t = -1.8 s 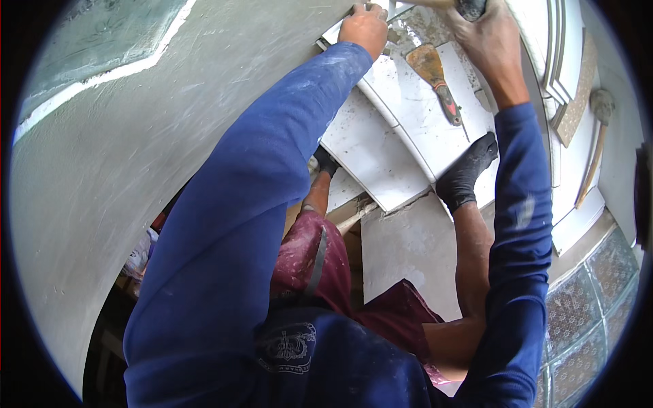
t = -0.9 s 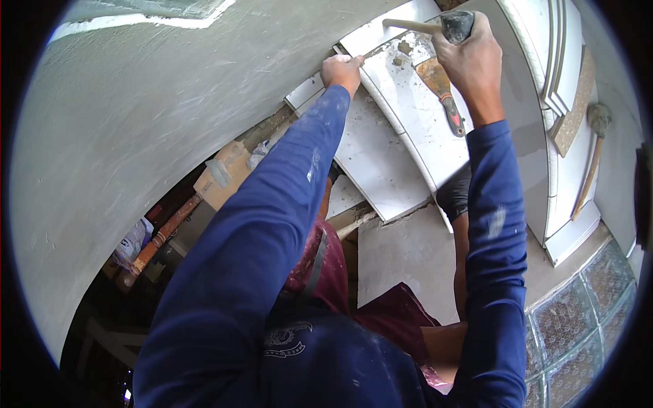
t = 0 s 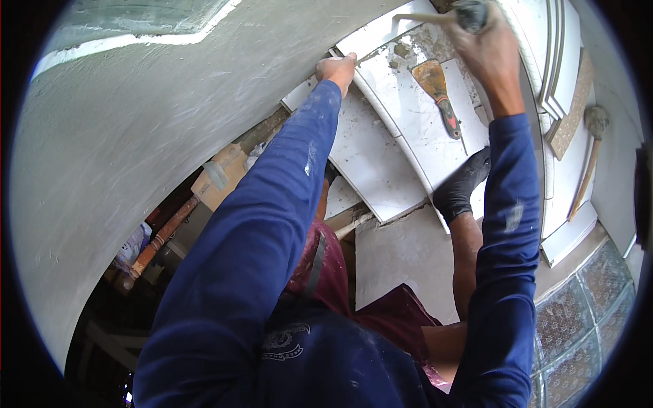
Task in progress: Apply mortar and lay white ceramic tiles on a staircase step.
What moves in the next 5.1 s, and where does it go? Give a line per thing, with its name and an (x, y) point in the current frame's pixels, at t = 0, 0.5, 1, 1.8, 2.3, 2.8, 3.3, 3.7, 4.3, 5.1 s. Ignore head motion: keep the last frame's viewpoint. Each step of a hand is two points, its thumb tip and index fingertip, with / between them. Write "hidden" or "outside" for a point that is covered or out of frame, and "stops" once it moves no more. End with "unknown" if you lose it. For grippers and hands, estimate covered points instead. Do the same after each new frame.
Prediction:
small black rubber mallet: (450, 18) (474, 24) (462, 28) (421, 23) (509, 81) (422, 41) (411, 26) (402, 23) (433, 7) (430, 12)
left hand: (352, 55)/(346, 65) (355, 55)/(347, 65) (352, 55)/(342, 66) (365, 48)/(353, 55) (347, 59)/(343, 71) (356, 55)/(356, 68) (354, 52)/(353, 63) (349, 48)/(349, 58) (378, 46)/(376, 33) (377, 39)/(374, 30)
right hand: (461, 21)/(471, 11) (470, 30)/(487, 30) (461, 28)/(477, 27) (464, 15)/(481, 8) (496, 80)/(544, 63) (429, 53)/(443, 25) (422, 42)/(425, 13) (417, 37)/(413, 7) (442, 20)/outside (436, 23)/(445, 2)

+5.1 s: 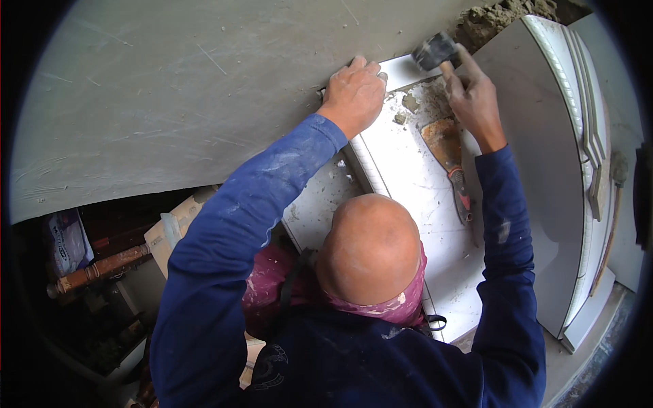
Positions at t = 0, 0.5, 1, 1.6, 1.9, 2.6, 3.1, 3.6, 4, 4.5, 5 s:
small black rubber mallet: (442, 60) (424, 67) (438, 110) (385, 116) (362, 99) (299, 115) (303, 123) (311, 110) (325, 99) (356, 106) (355, 92)
narrow white tile strip: (396, 73) (390, 74) (389, 85) (370, 89) (355, 84) (308, 90) (312, 91) (301, 99) (308, 95) (322, 87) (336, 80)
left hand: (381, 91)/(378, 80) (371, 91)/(372, 88) (370, 103)/(369, 100) (355, 102)/(353, 91) (349, 102)/(345, 89) (281, 110)/(289, 104) (284, 111)/(288, 107) (285, 120)/(291, 116) (290, 119)/(298, 111) (314, 94)/(317, 91) (304, 108)/(312, 103)
right hand: (448, 71)/(458, 51) (433, 80)/(443, 58) (429, 129)/(441, 109) (382, 134)/(396, 116) (369, 133)/(381, 112) (330, 145)/(331, 111) (327, 154)/(333, 130) (337, 140)/(342, 112) (350, 136)/(354, 109) (361, 114)/(363, 99) (367, 129)/(376, 103)

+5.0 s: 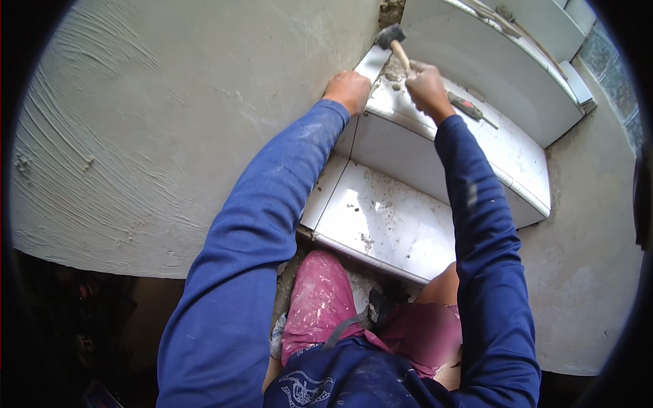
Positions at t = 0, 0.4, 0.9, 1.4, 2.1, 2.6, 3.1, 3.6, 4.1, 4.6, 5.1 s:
small black rubber mallet: (398, 50) (406, 51) (479, 104) (518, 131) (520, 138) stops
rusty putty knife: (456, 101) (456, 101) (456, 101) (456, 101) (446, 94) (407, 51) (397, 52) (399, 49) (397, 72) (398, 84) (480, 103)
narrow white tile strip: (372, 63) (372, 63) (370, 60) (374, 49) (379, 35) (395, 13) (402, 7) outside outside (409, 1) (407, 5)
left hand: (354, 94)/(356, 93) (356, 92)/(357, 92) (347, 88)/(347, 89) (347, 72)/(342, 69) (363, 35)/(359, 34) (378, 1)/(380, 1) outside outside outside outside outside
right hand: (412, 74)/(404, 65) (420, 74)/(414, 75) (479, 143)/(479, 130) (518, 163)/(521, 152) (460, 106)/(460, 91) (429, 59)/(416, 47) (421, 72)/(406, 53) (417, 66)/(407, 48) (414, 88)/(401, 68) (417, 98)/(407, 88) (497, 126)/(480, 121)

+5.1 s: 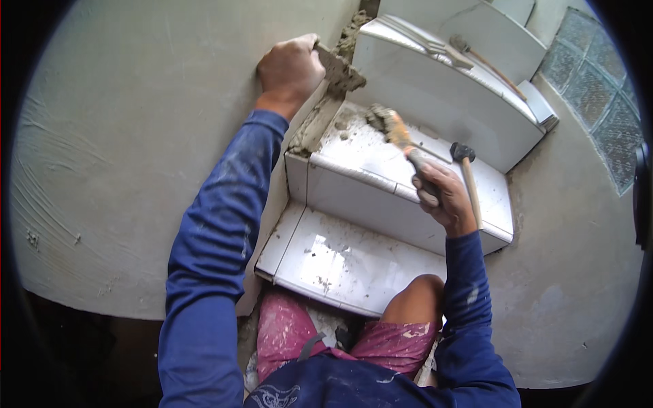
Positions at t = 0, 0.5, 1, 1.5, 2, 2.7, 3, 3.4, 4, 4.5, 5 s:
rusty putty knife: (406, 148) (421, 192) (407, 201) outside outside (540, 42) (429, 153) (464, 334) (378, 81) (342, 112) (339, 132)
narrow white tile strip: (338, 67) (339, 75) (336, 74) (352, 64) (336, 112) (355, 110) (343, 100) (287, 137) (296, 110) (291, 112) (288, 118)
left hand: (313, 51)/(315, 41) (312, 54)/(312, 43) (306, 58)/(304, 47) (291, 58)/(291, 52) (252, 109)/(249, 103) (286, 109)/(273, 100) (285, 104)/(275, 99) (237, 140)/(238, 131) (252, 108)/(255, 105) (246, 118)/(251, 113) (252, 126)/(258, 118)
right hand: (426, 167)/(413, 164) (434, 213)/(419, 201) (420, 225)/(401, 216) (538, 1)/outside outside (522, 60)/(523, 63) (419, 189)/(425, 201) (466, 388)/(475, 372) (386, 95)/(381, 110) (335, 123)/(341, 127) (332, 150)/(339, 156)

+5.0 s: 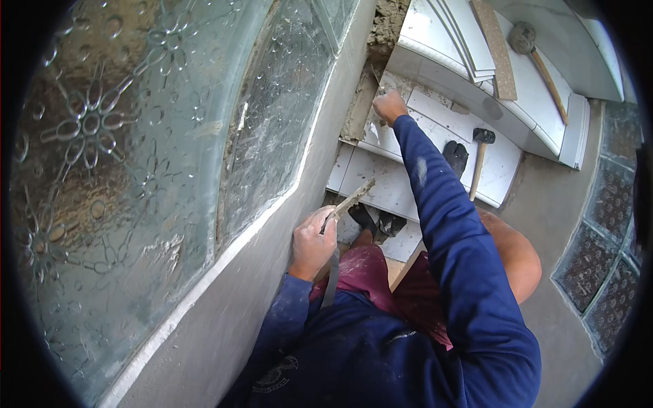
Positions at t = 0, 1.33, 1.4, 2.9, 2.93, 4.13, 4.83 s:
rusty putty knife: (380, 86) (370, 152) (369, 150) hidden hidden (404, 138) (394, 110)
narrow white tile strip: (348, 202) (350, 207) (349, 206) (353, 199) (351, 199) (365, 129) (365, 103)
left hand: (332, 219)/(332, 209) (333, 218)/(332, 207) (334, 218)/(332, 208) (336, 210)/(334, 200) (337, 208)/(335, 198) (351, 176)/(354, 174) (354, 141)/(356, 140)
right hand: (374, 106)/(380, 105) (375, 154)/(374, 161) (372, 151)/(372, 158) unknown

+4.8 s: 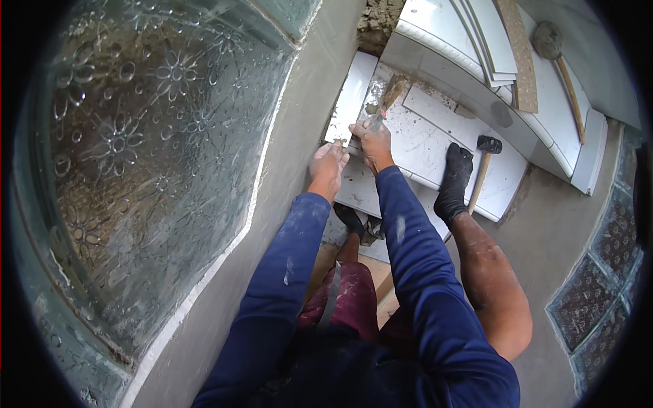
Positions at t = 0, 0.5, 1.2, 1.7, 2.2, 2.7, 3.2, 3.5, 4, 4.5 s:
rusty putty knife: (384, 110) (454, 124) (462, 109) stops
large grey mortar-stained mallet: (559, 63) (559, 63) (559, 63) (612, 148) (434, 112) (395, 123) (400, 103) (394, 113) (396, 120) (391, 149)
left hand: (336, 143)/(338, 141) (326, 134)/(329, 135) (322, 140)/(326, 143) (328, 139)/(332, 141) (329, 137)/(333, 140) (326, 139)/(332, 143) (325, 137)/(333, 143) (326, 138)/(331, 142) (327, 139)/(334, 144) (338, 141)/(341, 147)
right hand: (351, 126)/(362, 126) (463, 146)/(467, 137) (568, 89)/(572, 74) (614, 113)/(613, 98) (404, 118)/(399, 105) (379, 116)/(370, 98) (388, 114)/(375, 93) (388, 120)/(375, 99) (382, 138)/(373, 116) (367, 134)/(361, 122)

